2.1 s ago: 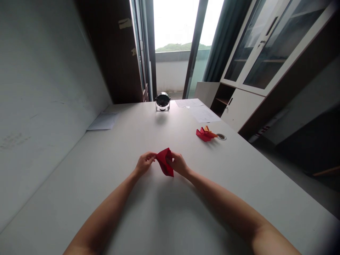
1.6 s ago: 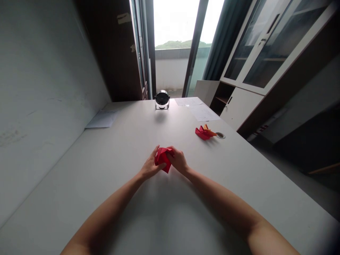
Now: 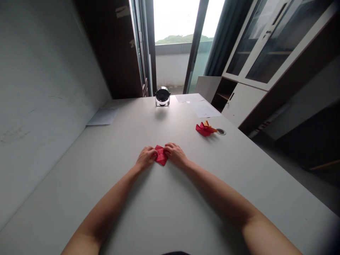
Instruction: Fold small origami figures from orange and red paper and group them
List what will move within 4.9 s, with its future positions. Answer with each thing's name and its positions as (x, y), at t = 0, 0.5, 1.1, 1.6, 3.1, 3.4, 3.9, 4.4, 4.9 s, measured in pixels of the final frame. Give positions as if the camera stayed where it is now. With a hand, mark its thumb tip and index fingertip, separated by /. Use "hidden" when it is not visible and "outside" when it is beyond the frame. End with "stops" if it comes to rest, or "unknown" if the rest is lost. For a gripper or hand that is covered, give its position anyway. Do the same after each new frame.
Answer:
left hand: (157, 156)/(159, 156) (158, 160)/(161, 154) (158, 160)/(160, 156) (156, 158)/(160, 153) (157, 158)/(159, 159) (158, 158)/(159, 161) (161, 164)/(162, 157) (155, 155)/(156, 156) (154, 154)/(156, 155)

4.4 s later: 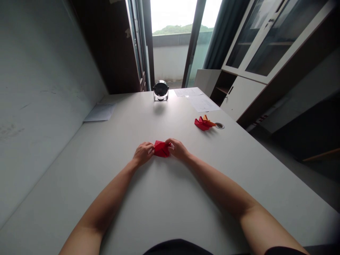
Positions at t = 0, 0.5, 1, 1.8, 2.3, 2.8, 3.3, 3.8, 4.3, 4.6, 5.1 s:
red origami paper: (161, 149) (160, 149) (162, 150) (163, 148) (162, 149) (161, 158) (159, 157) (160, 153) (162, 153) (162, 153) (162, 146)
left hand: (154, 150)/(156, 151) (153, 149)/(155, 150) (155, 150)/(157, 148) (155, 149)/(156, 148) (157, 147)/(159, 145) (158, 148)/(159, 150) (156, 146)/(156, 150) (154, 143)/(154, 148) (159, 147)/(158, 150) (159, 148)/(158, 150) (155, 145)/(156, 149)
right hand: (171, 148)/(166, 145) (167, 149)/(165, 146) (165, 147)/(166, 147) (168, 143)/(168, 143) (167, 144)/(167, 141) (162, 149)/(164, 152) (163, 148)/(166, 153) (162, 151)/(159, 149) (165, 145)/(164, 149) (168, 142)/(167, 148) (171, 139)/(168, 145)

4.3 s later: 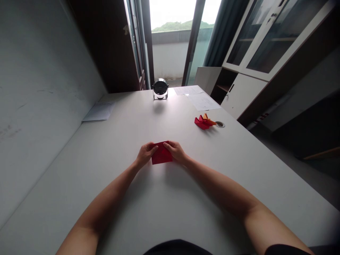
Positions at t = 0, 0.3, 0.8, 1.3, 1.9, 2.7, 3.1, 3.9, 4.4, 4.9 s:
red origami paper: (161, 153) (162, 153) (161, 146) (162, 144) (158, 141) (154, 138) (153, 139) (159, 142) (158, 148) (157, 151)
left hand: (158, 147)/(157, 149) (158, 148)/(157, 150) (154, 144)/(155, 149) (155, 145)/(157, 148) (151, 141)/(155, 141) (150, 141)/(150, 142) (149, 141)/(149, 139) (157, 147)/(156, 148) (158, 147)/(157, 143) (158, 147)/(158, 145)
right hand: (164, 144)/(164, 148) (168, 141)/(167, 148) (171, 138)/(167, 144) (163, 148)/(164, 151) (160, 152)/(160, 154) (164, 145)/(165, 145) (165, 146)/(165, 147) (164, 144)/(165, 146) (162, 148)/(165, 148) (162, 148)/(160, 146)

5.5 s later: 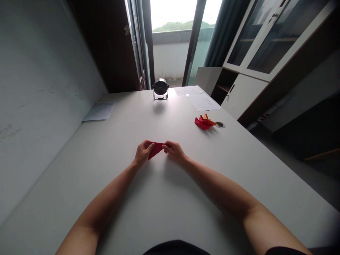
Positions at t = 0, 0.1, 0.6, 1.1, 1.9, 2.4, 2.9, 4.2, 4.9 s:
left hand: (154, 144)/(154, 146) (156, 145)/(155, 146) (157, 147)/(157, 147) (160, 151)/(162, 151) (155, 144)/(158, 149) (158, 147)/(160, 151) (161, 150)/(156, 142) (155, 147)/(156, 143) (157, 148)/(159, 146)
right hand: (163, 146)/(165, 150) (165, 144)/(166, 150) (162, 149)/(161, 149) (164, 145)/(163, 150) (164, 146)/(164, 152) (161, 149)/(158, 150) (163, 149)/(164, 149) (166, 145)/(165, 144) (166, 143)/(165, 137)

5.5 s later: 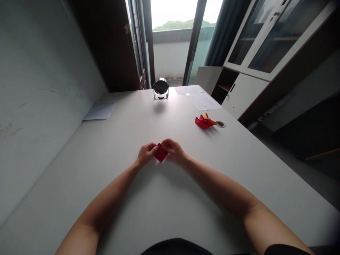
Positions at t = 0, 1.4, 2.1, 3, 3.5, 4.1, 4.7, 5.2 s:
right hand: (163, 147)/(162, 145) (163, 147)/(161, 141) (163, 146)/(163, 148) (164, 144)/(163, 148) (164, 145)/(164, 149) (163, 146)/(164, 150) (164, 144)/(165, 150) (164, 144)/(169, 150)

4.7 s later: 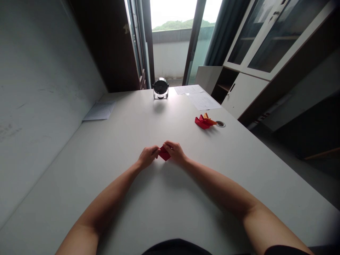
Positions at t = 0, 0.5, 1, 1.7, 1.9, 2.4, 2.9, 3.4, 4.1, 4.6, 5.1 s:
red origami paper: (165, 152) (165, 152) (163, 149) (161, 147) (161, 145) (162, 145) (160, 144) (161, 146) (163, 148) (160, 150) (158, 152)
left hand: (160, 150)/(159, 155) (159, 150)/(159, 155) (158, 147)/(158, 152) (156, 145)/(156, 150) (156, 144)/(156, 149) (159, 147)/(160, 149) (158, 146)/(159, 148) (159, 147)/(160, 149) (160, 149)/(161, 153) (158, 146)/(161, 149) unknown
right hand: (164, 144)/(165, 150) (164, 144)/(169, 150) (165, 143)/(168, 148) (165, 143)/(173, 149) (163, 146)/(166, 150) (162, 148)/(163, 152) unknown

